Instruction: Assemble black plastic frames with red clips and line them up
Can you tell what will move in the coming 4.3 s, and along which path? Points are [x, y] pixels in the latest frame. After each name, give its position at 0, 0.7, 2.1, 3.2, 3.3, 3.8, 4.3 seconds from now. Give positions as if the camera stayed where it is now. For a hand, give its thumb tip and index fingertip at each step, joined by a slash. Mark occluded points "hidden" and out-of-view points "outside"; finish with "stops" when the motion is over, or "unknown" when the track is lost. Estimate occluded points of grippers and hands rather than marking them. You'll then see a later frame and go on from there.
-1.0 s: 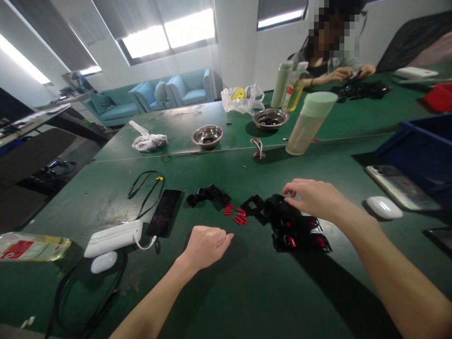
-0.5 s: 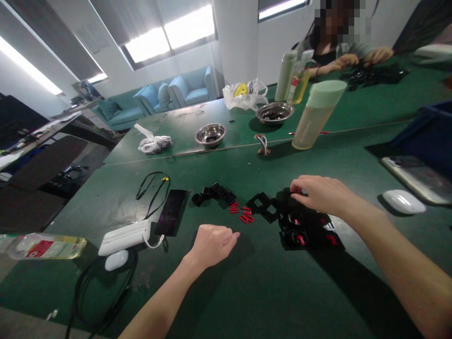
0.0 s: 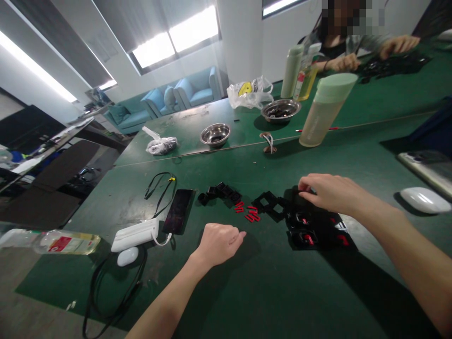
black square plastic frame: [293, 195] [296, 194] [299, 186] [289, 194] [287, 195] [285, 199] [283, 203]
right hand: [301, 191]/[302, 192] [302, 188]/[304, 188] [308, 178]/[295, 177] [298, 188]/[291, 187] [297, 189]/[289, 189] [293, 194]/[284, 193] [291, 198]/[282, 197]

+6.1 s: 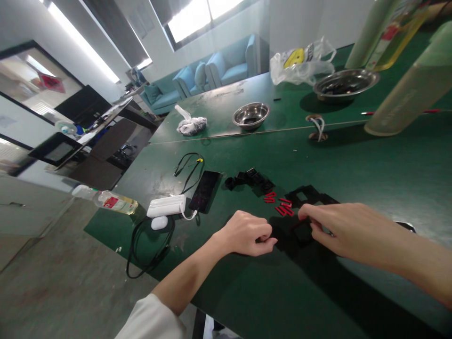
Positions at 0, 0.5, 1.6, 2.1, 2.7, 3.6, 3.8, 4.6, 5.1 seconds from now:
black square plastic frame: [302, 232] [288, 235] [285, 237] [282, 238] [283, 242] stops
left hand: [273, 239]/[259, 240] [286, 264]/[265, 241] [279, 244]/[266, 240] [270, 239]/[260, 238] [266, 238]/[259, 238] stops
right hand: [312, 222]/[305, 224] [306, 228]/[300, 231] [304, 233]/[294, 231] [299, 234]/[291, 234] [297, 238]/[285, 235] [297, 244]/[286, 240] [297, 249]/[283, 246] [287, 255]/[282, 244] [286, 254]/[284, 237]

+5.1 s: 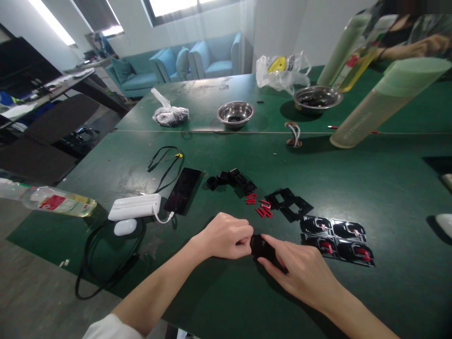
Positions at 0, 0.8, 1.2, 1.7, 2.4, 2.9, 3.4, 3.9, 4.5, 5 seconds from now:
left hand: [245, 237]/[238, 243] [244, 238]/[238, 242] [244, 238]/[238, 242] [244, 237]/[239, 241] [243, 224]/[236, 232] [239, 209]/[233, 218] [224, 201]/[226, 202] [221, 195]/[220, 186] stops
right hand: [265, 256]/[263, 237] [266, 253]/[263, 238] [266, 253]/[262, 238] [267, 253]/[262, 237] [267, 253]/[262, 237] [268, 253]/[262, 237] [269, 253]/[261, 237] [273, 250]/[268, 241] [275, 258]/[269, 254] [274, 255]/[265, 250]

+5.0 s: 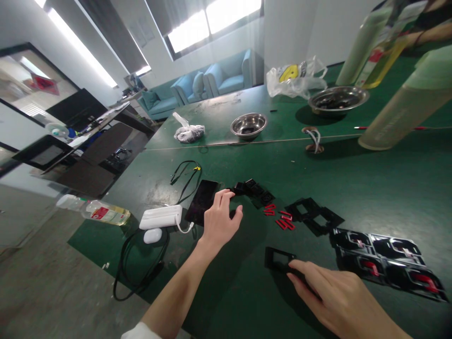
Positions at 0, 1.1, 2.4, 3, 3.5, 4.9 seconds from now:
small black plastic insert: hidden hidden [236, 207] [234, 205] [236, 207] [242, 217]
left hand: [237, 207]/[234, 196] [237, 207]/[234, 196] [238, 208]/[238, 210] [239, 207]/[232, 197] [238, 208]/[236, 200] [246, 220]/[244, 214]
right hand: [298, 273]/[288, 268] [294, 275]/[287, 252] stops

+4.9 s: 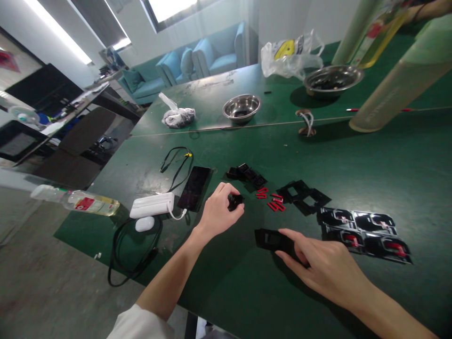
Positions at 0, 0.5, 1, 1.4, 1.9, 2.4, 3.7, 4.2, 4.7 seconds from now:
black square plastic frame: [273, 240] [272, 240] [274, 242] [275, 243] [276, 246] [276, 250] [281, 252] [280, 251] [280, 248]
small black plastic insert: [235, 201] [240, 206] [243, 209] [244, 210] [247, 214] [253, 221] [258, 229] [262, 234] [263, 239]
left hand: [239, 204]/[237, 198] [244, 210]/[243, 203] [247, 214]/[246, 206] [248, 215]/[247, 206] [252, 219]/[253, 210] [262, 229]/[257, 216] [261, 237]/[262, 225] [259, 239]/[265, 230] [263, 243]/[269, 234]
right hand: [285, 248]/[280, 231] [285, 250]/[281, 234] [284, 251]/[282, 236] [284, 252]/[282, 237] [285, 255]/[283, 238] [287, 259]/[285, 242] [289, 261]/[286, 243] [290, 261]/[287, 242] [289, 259]/[287, 238]

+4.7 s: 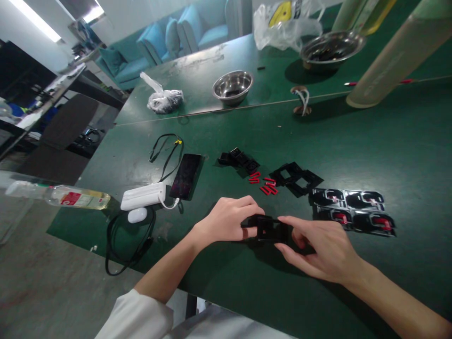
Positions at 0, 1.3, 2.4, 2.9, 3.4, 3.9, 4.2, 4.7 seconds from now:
left hand: [256, 226]/[262, 217] [270, 243]/[267, 214] [267, 236]/[263, 213] stops
right hand: [281, 239]/[278, 220] [279, 235]/[279, 216] [277, 232]/[275, 212] stops

